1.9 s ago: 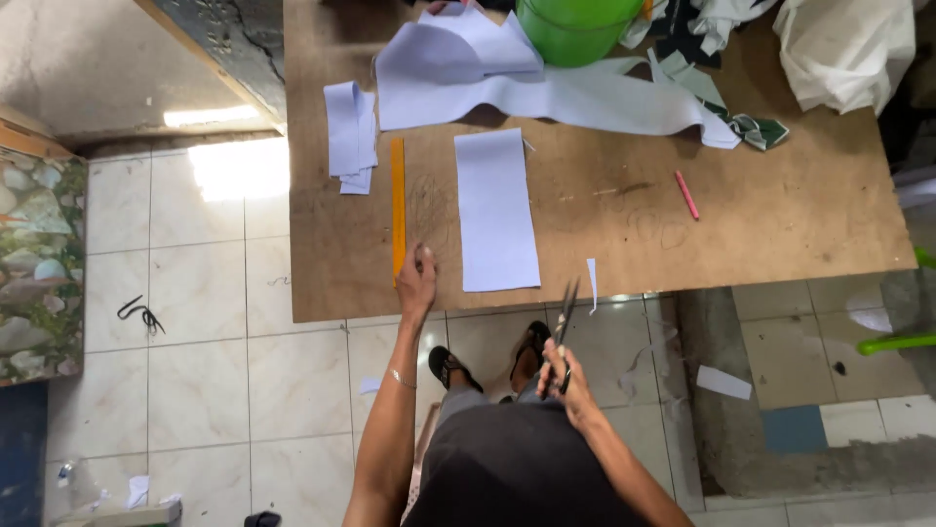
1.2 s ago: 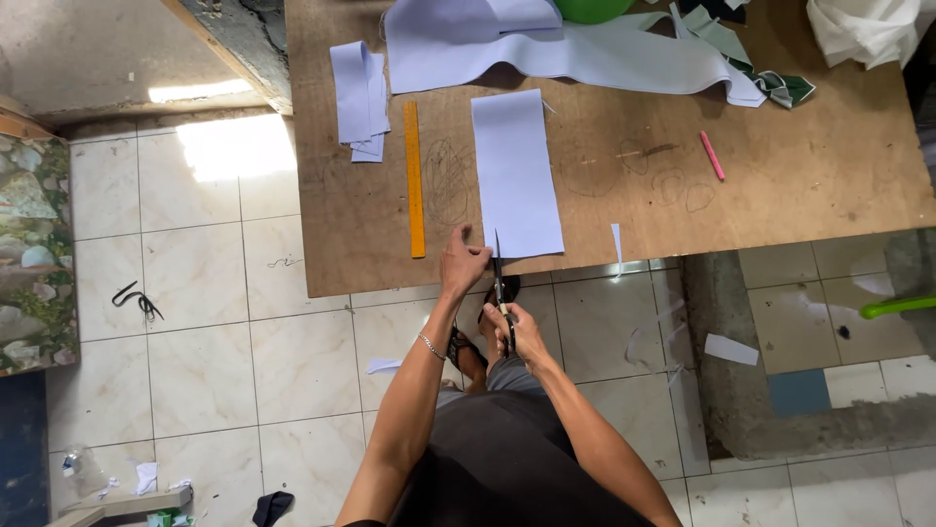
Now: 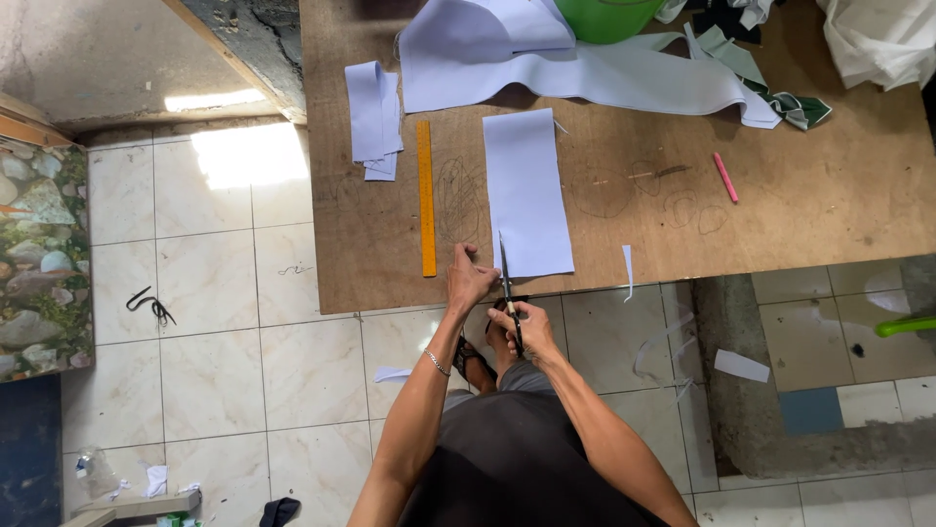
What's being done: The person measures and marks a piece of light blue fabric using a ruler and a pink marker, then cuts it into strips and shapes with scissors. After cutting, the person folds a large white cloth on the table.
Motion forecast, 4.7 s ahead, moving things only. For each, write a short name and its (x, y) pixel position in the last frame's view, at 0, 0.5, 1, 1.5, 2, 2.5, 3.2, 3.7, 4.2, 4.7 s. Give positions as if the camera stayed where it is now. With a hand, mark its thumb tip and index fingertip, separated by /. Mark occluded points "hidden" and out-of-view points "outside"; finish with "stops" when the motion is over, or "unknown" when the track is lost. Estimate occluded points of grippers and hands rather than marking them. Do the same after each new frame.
black tailor scissors: (509, 293) (497, 243) (499, 206) (496, 148) (481, 103) (491, 85) (484, 44) (537, 80) (738, 201) (850, 128)
rectangular light blue fabric piece: (526, 192) (525, 194) (525, 192) (525, 191) (524, 186) (523, 183) (527, 181) (527, 181) (535, 187) (369, 162)
long thin light blue fabric trimming: hidden hidden hidden (490, 233) (487, 214) (487, 206) (484, 195) (493, 299) (507, 304) (529, 310)
left hand: (496, 273)/(477, 253) (494, 270)/(474, 251) (490, 273)/(471, 251) (489, 272)/(471, 252) (488, 269)/(470, 249) (486, 269)/(470, 249) (485, 266)/(469, 248) (427, 379)/(423, 387) (544, 258)/(540, 234) (351, 125)/(344, 131)
right hand: (487, 311)/(501, 317) (487, 272)/(496, 288) (486, 246)/(495, 265) (482, 216)/(493, 240) (480, 187)/(491, 215) (475, 179)/(490, 205) (471, 160)/(487, 185) (520, 207)/(534, 212) (647, 241)/(655, 219) (649, 215)/(653, 202)

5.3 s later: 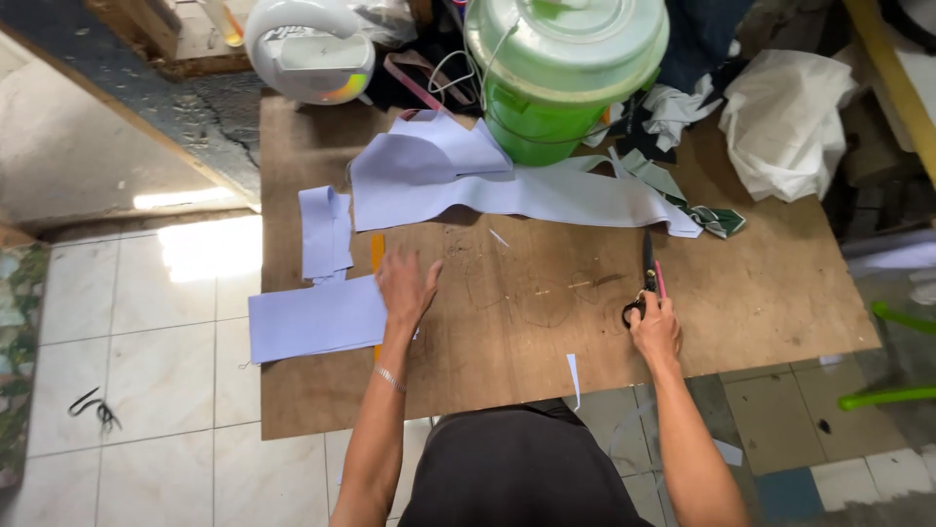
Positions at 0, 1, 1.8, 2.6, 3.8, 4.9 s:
black tailor scissors: (648, 281) (700, 254) (739, 248) (739, 248) (706, 264) (619, 295)
rectangular light blue fabric piece: (319, 319) (325, 328) (335, 330) stops
light blue fabric piece with rounded corner: (402, 179) (402, 179) (512, 275) (493, 293) (476, 273) (471, 289)
long wide light blue fabric strip: (585, 198) (585, 198) (585, 198) (661, 256) (667, 232) (667, 232)
left hand: (439, 262)/(417, 252) (286, 358)/(263, 371) (556, 332)/(541, 303) (523, 314)/(502, 308) (502, 300)/(479, 273) (531, 291)/(524, 265)
right hand: (636, 310)/(641, 296) (668, 304)/(678, 291) (632, 283)/(635, 269) (671, 271)/(685, 260) (667, 312)/(687, 292) (565, 348)/(584, 341)

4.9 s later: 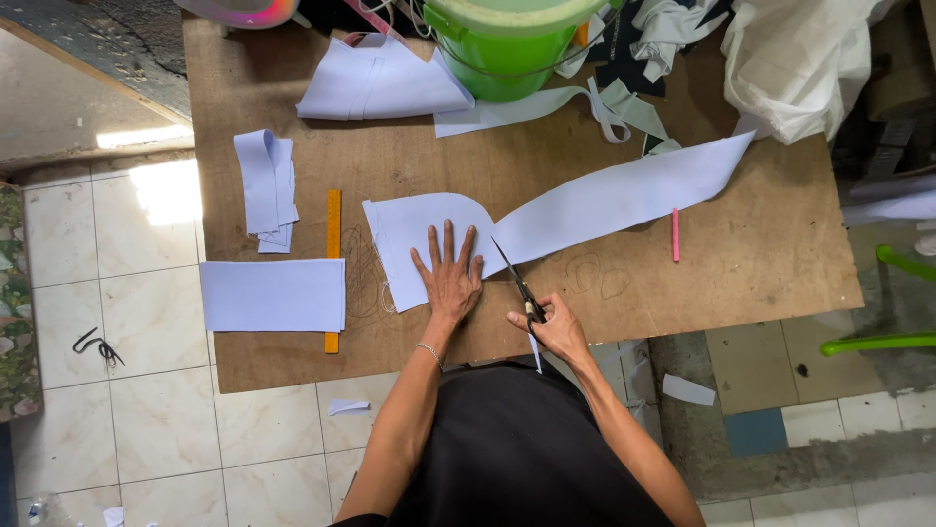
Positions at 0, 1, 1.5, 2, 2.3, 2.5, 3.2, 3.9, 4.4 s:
black tailor scissors: (522, 290) (514, 276) (588, 240) (584, 242) (587, 241) (572, 236) (584, 236) (579, 227) (579, 227)
light blue fabric piece with rounded corner: (430, 246) (431, 245) (431, 246) (368, 177) (408, 198) (324, 177) (460, 210) (461, 223) (471, 225)
long wide light blue fabric strip: (629, 195) (629, 195) (681, 187) (669, 186) stops
left hand: (480, 255)/(474, 227) (483, 257)/(465, 226) (459, 268)/(455, 270) (328, 188)/(343, 219) (375, 191)/(375, 198) (264, 155)/(277, 161) (463, 243)/(458, 216) (402, 252)/(383, 241) (419, 243)/(433, 209)
right hand: (511, 318)/(536, 308) (497, 295)/(524, 288) (564, 238)/(586, 246) (563, 246)/(586, 249) (567, 239)/(588, 241) (557, 252)/(581, 250) (589, 284)/(602, 251) (483, 293)/(482, 265) (499, 286)/(500, 261)

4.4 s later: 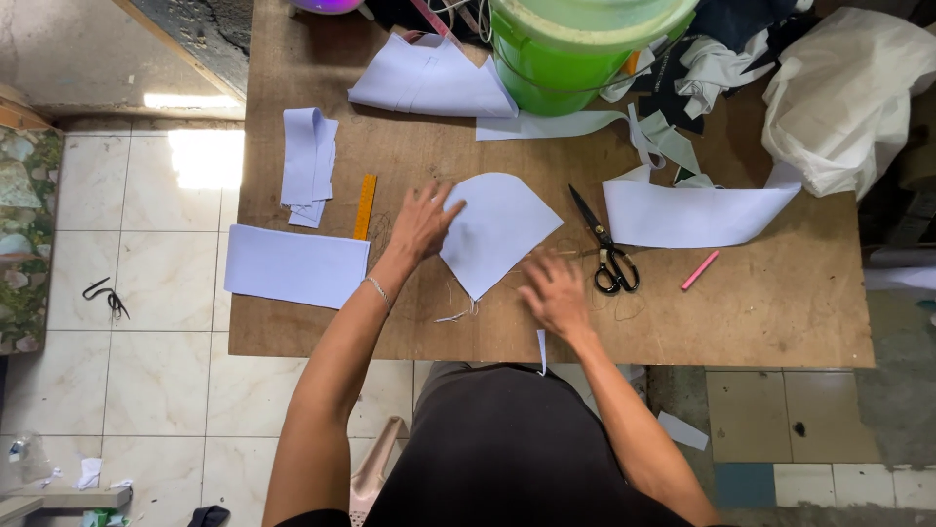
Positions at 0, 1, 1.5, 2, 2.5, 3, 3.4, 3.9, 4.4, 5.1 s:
black tailor scissors: (604, 242) (566, 346) (535, 324) (538, 322) (534, 308) (528, 290) (525, 271) (534, 299) (523, 277) (524, 269)
light blue fabric piece with rounded corner: (494, 228) (481, 236) (478, 243) (480, 246) (480, 250) stops
left hand: (444, 235)/(463, 204) (502, 252)/(491, 222) (502, 258)/(492, 227) (502, 263)/(489, 230) (503, 268)/(484, 232) (503, 271)/(477, 232) stops
right hand: (516, 288)/(521, 264) (559, 372)/(572, 359) (515, 341)/(541, 338) (522, 340)/(546, 339) (515, 324)/(536, 324) (505, 305)/(527, 305) (512, 293)/(525, 284) (511, 316)/(541, 318) (512, 294)/(528, 290) (502, 280)/(531, 286)

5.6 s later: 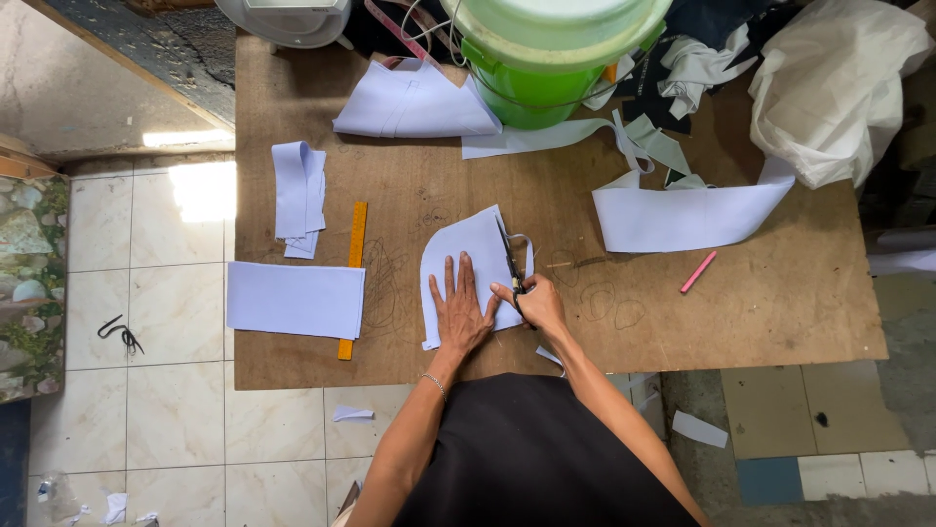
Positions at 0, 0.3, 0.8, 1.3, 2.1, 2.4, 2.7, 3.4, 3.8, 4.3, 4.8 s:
black tailor scissors: (513, 271) (511, 264) (560, 284) (534, 299) (535, 327) (479, 349) (455, 355) (449, 358) (448, 356) (442, 327) (440, 300)
light blue fabric piece with rounded corner: (468, 274) (469, 274) (434, 266) (471, 249) (484, 250) (480, 248) (474, 252) stops
left hand: (500, 294)/(469, 255) (501, 294)/(469, 255) (459, 276)/(444, 253) (492, 269)/(483, 244) (434, 278)/(411, 264) (439, 301)/(417, 280) (427, 300)/(410, 284) stops
right hand: (496, 289)/(519, 291) (489, 281)/(511, 280) (539, 284)/(554, 292) (518, 314)/(537, 313) (522, 348)/(540, 343) (475, 365)/(488, 373) (442, 365)/(454, 375) (430, 369)/(449, 375) (429, 367)/(447, 372) (430, 339)/(445, 349) (429, 304)/(444, 319)

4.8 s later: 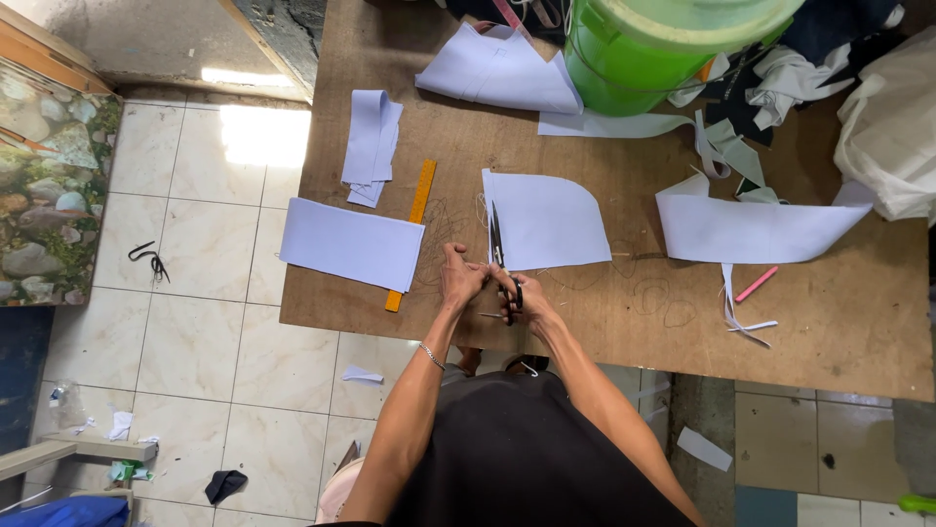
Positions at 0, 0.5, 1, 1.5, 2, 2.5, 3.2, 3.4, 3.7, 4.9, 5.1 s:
black tailor scissors: (500, 263) (496, 238) (494, 224) (550, 263) (600, 338) (575, 347) (572, 336) (574, 337) (574, 341) (572, 345) (572, 330)
light blue fabric piece with rounded corner: (546, 222) (545, 217) (548, 220) (540, 233) (540, 233) (530, 250) stops
left hand: (485, 269)/(463, 250) (485, 267)/(462, 251) (483, 269)/(462, 251) (493, 308)/(488, 285) (515, 292)/(498, 267) (535, 302)/(530, 274) (530, 305)/(526, 274) (528, 306)/(525, 273) (528, 303)/(525, 274) (539, 294)/(533, 257) (538, 297)/(533, 261)
right hand: (490, 264)/(499, 283) (486, 232)/(494, 258) (485, 215)/(493, 241) (531, 283)/(550, 277) (590, 344)/(587, 355) (556, 366)/(582, 363) (556, 349)/(578, 353) (555, 350)/(573, 355) (557, 354)/(572, 359) (553, 356)/(572, 361) (552, 341)/(572, 346)

